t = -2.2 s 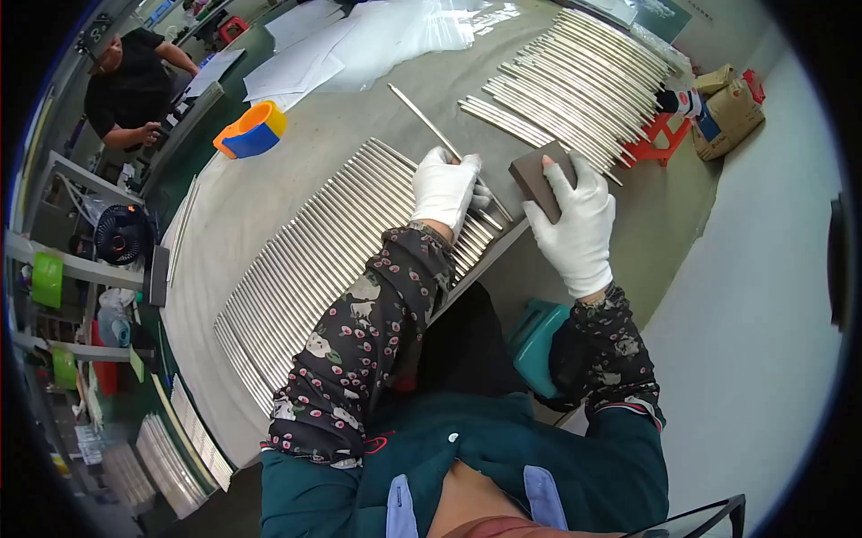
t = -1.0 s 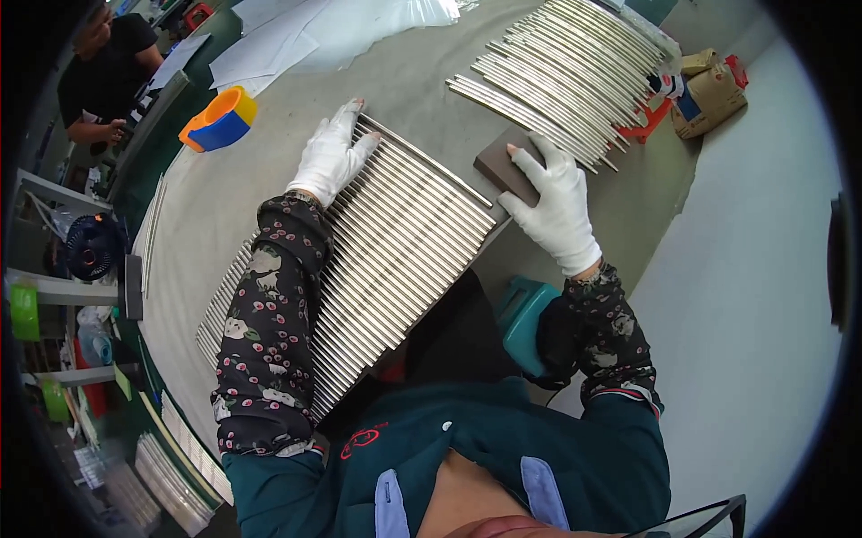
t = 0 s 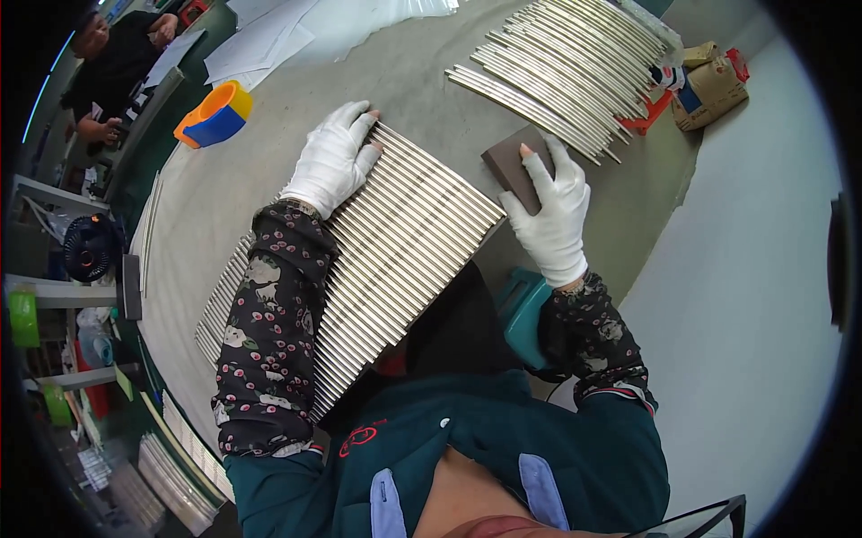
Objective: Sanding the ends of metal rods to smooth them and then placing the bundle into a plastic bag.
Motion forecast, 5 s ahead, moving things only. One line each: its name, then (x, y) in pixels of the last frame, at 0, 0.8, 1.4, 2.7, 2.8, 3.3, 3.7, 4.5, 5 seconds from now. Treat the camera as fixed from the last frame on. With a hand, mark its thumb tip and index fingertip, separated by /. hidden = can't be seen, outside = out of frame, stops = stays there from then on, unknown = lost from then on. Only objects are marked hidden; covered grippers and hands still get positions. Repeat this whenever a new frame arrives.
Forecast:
dark brown sanding block: (520, 167) (474, 169) (489, 176) (430, 137) (489, 173) (457, 188) (494, 216) (542, 187) (505, 164)
large row of shiny metal rods: (356, 258) (340, 255) (346, 256) (331, 254) (337, 254) (339, 248) (342, 253) (350, 252) (348, 247)
left hand: (374, 147)/(374, 113) (407, 200)/(407, 142) (423, 205)/(422, 144) (402, 195)/(393, 132) (408, 198)/(399, 134) (415, 172)/(414, 126) (419, 176)/(416, 135) (428, 172)/(424, 130) (426, 167)/(423, 119)
right hand: (506, 198)/(525, 150) (481, 208)/(471, 158) (503, 221)/(492, 172) (443, 173)/(429, 135) (495, 201)/(484, 156) (459, 228)/(453, 178) (491, 258)/(485, 209) (536, 224)/(540, 172) (508, 199)/(497, 152)

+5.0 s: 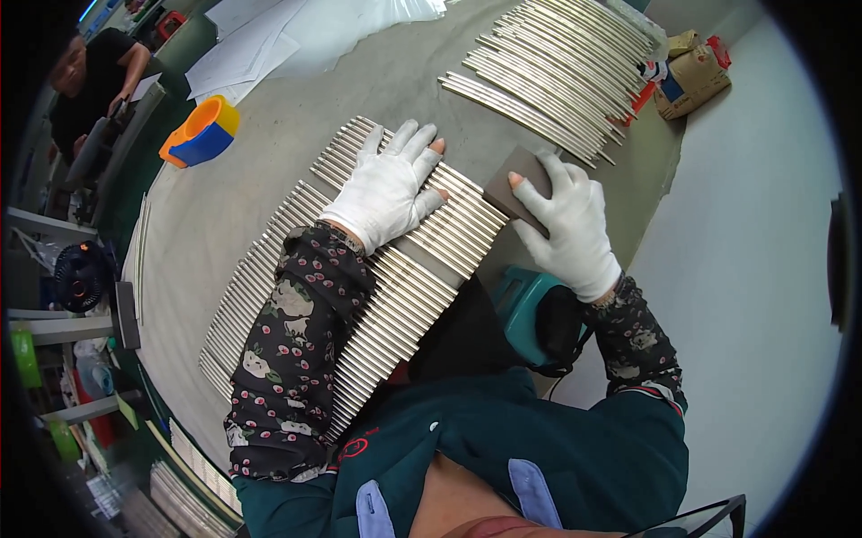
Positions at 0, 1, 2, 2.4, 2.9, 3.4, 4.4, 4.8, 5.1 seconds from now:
dark brown sanding block: (521, 190) (547, 209) (599, 223) (544, 250) (534, 252) (528, 279) (425, 427) (401, 432) (361, 454)
large row of shiny metal rods: (354, 269) hidden (382, 282) (382, 280) (382, 279) (355, 294) (310, 383) (307, 388) (304, 388)
right hand: (524, 222)/(515, 178) (544, 244)/(542, 198) (594, 254)/(596, 212) (540, 283)/(538, 243) (533, 286)/(531, 246) (517, 308)/(518, 270) (437, 433)/(408, 432) (408, 445)/(391, 432) (383, 468)/(345, 463)

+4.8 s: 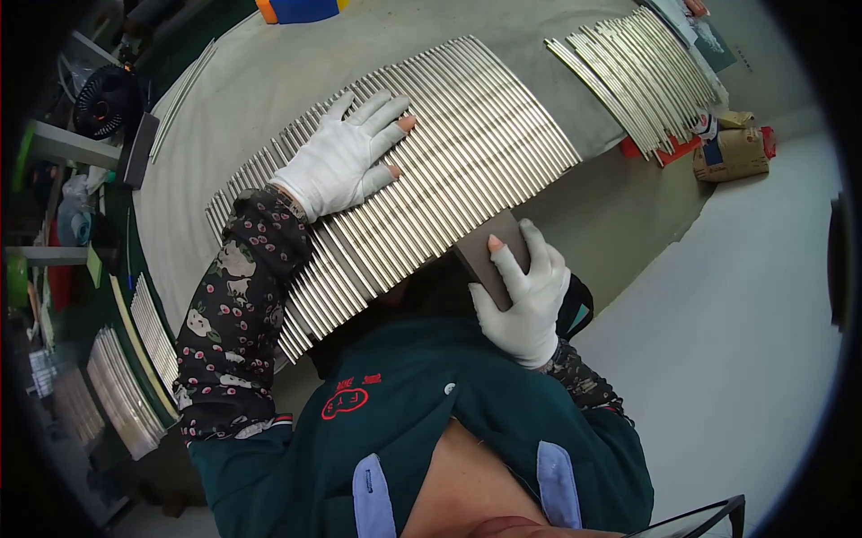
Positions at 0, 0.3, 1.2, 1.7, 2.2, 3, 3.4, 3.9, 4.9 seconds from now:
dark brown sanding block: (494, 260) (431, 284) (480, 240) (431, 257) (404, 242) (411, 271) (399, 256) (474, 289) (433, 258)
large row of shiny metal rods: (395, 186) (386, 188) (358, 195) (351, 196) (345, 197) (343, 201) (345, 198) (352, 200) (323, 198)
left hand: (399, 174)/(406, 116) (391, 169)/(407, 116) (362, 161)/(320, 96) unknown
right hand: (483, 292)/(496, 244) (438, 322)/(416, 283) (474, 271)/(481, 216) (431, 297)/(421, 238) (404, 282)/(390, 228) (412, 309)/(396, 257) (400, 292)/(382, 239) (467, 326)/(467, 276) (431, 296)/(427, 245)

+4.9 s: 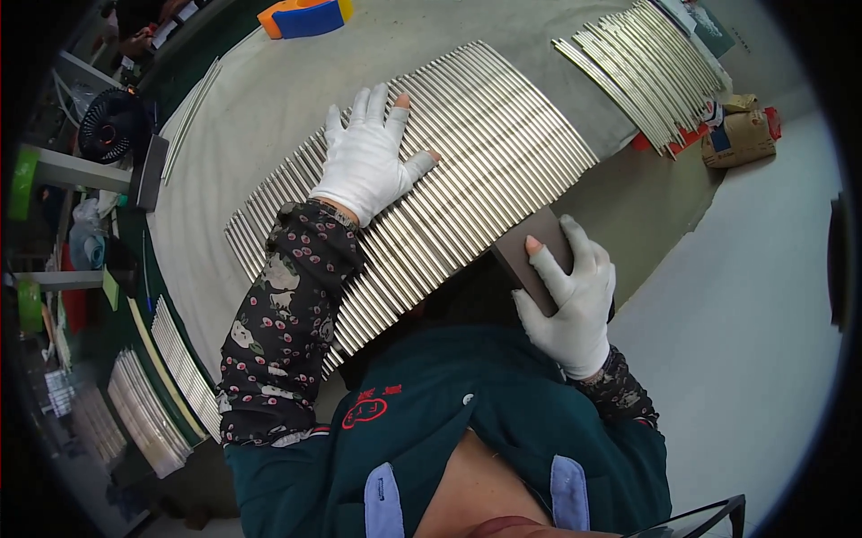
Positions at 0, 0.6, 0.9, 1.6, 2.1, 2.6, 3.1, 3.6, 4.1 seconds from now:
dark brown sanding block: (533, 258) (494, 193) (485, 200) (540, 278) (583, 312) (520, 309) (437, 344) (399, 317) (450, 370)
large row of shiny metal rods: (408, 196) (416, 180) (408, 185) (422, 201) (447, 234) (422, 245) (396, 243) (381, 243) (383, 253)
left hand: (431, 155)/(396, 95) (440, 145)/(405, 86) (435, 150)/(400, 88) (435, 166)/(404, 105) (386, 238)/(374, 157) (365, 246)/(351, 167) (350, 241)/(330, 174) (334, 232)/(312, 169) (339, 245)/(315, 177)
right hand: (525, 295)/(533, 245) (497, 235)/(486, 177) (485, 237)/(477, 187) (537, 318)/(537, 268) (575, 340)/(584, 296) (516, 337)/(520, 289) (445, 373)/(420, 337) (411, 348)/(381, 307) (460, 401)/(432, 368)

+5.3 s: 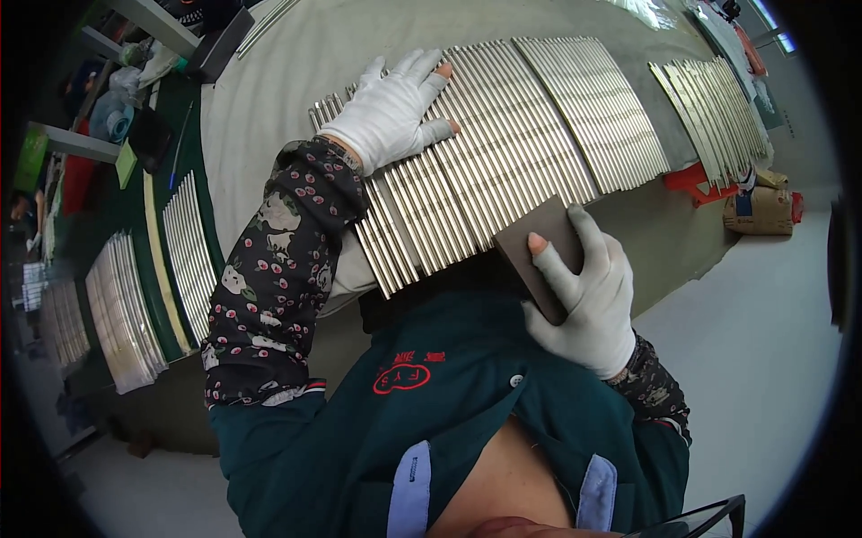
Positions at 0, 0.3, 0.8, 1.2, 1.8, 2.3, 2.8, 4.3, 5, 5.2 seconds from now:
dark brown sanding block: (540, 256) (555, 254) (531, 260) (523, 263) (483, 256) (475, 242) (550, 256) (658, 164) (675, 95) (677, 80)
large row of shiny metal rods: (490, 153) (506, 147) (491, 154) (490, 152) (479, 159) (481, 164) (475, 160) (470, 88) (512, 99) (508, 100)
left hand: (460, 131)/(443, 65) (458, 143)/(451, 64) (429, 165)/(433, 92) (432, 164)/(424, 90) (419, 168)/(414, 97) (422, 170)/(412, 99) (423, 166)/(413, 88) (411, 297)/(419, 192) (490, 274)/(496, 181) (475, 284)/(475, 187)
right hand: (536, 305)/(532, 240) (554, 297)/(556, 233) (530, 309)/(523, 243) (522, 313)/(511, 247) (474, 306)/(456, 246) (473, 295)/(455, 239) (528, 320)/(527, 256) (644, 162)/(662, 93) (670, 90)/(688, 63) (669, 78)/(687, 61)

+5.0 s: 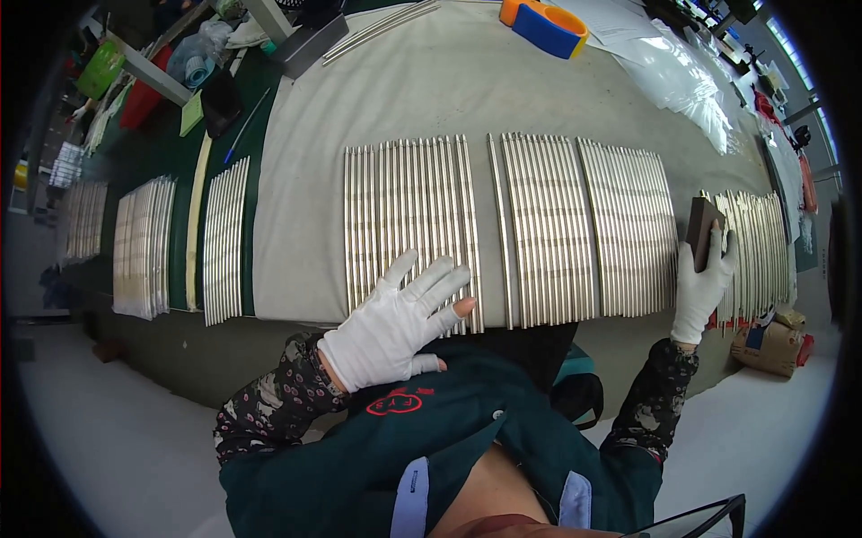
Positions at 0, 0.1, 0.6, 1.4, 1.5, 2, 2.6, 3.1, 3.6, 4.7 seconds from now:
dark brown sanding block: (703, 231) (712, 215) (707, 223) stops
large row of shiny metal rods: (517, 231) (513, 233) (506, 228) (553, 210) (561, 209) (598, 201) (627, 224) (628, 237) (644, 238) (587, 249)
left hand: (441, 372)/(472, 303) (426, 376)/(453, 304) (361, 258)/(348, 189) (411, 232)/(389, 163) (414, 227)/(391, 161) (458, 216)/(428, 156) (502, 240)/(475, 177) (637, 253)/(655, 220) (674, 251)/(684, 218) (543, 265)/(566, 206)
right hand: (686, 245)/(716, 222) (693, 229)/(719, 214) (573, 275)/(596, 217) (638, 248)/(667, 202) (620, 252)/(650, 203) (661, 257)/(686, 219) (675, 284)/(698, 246) (696, 249)/(697, 235) (709, 247)/(709, 230) (692, 252)/(692, 235)

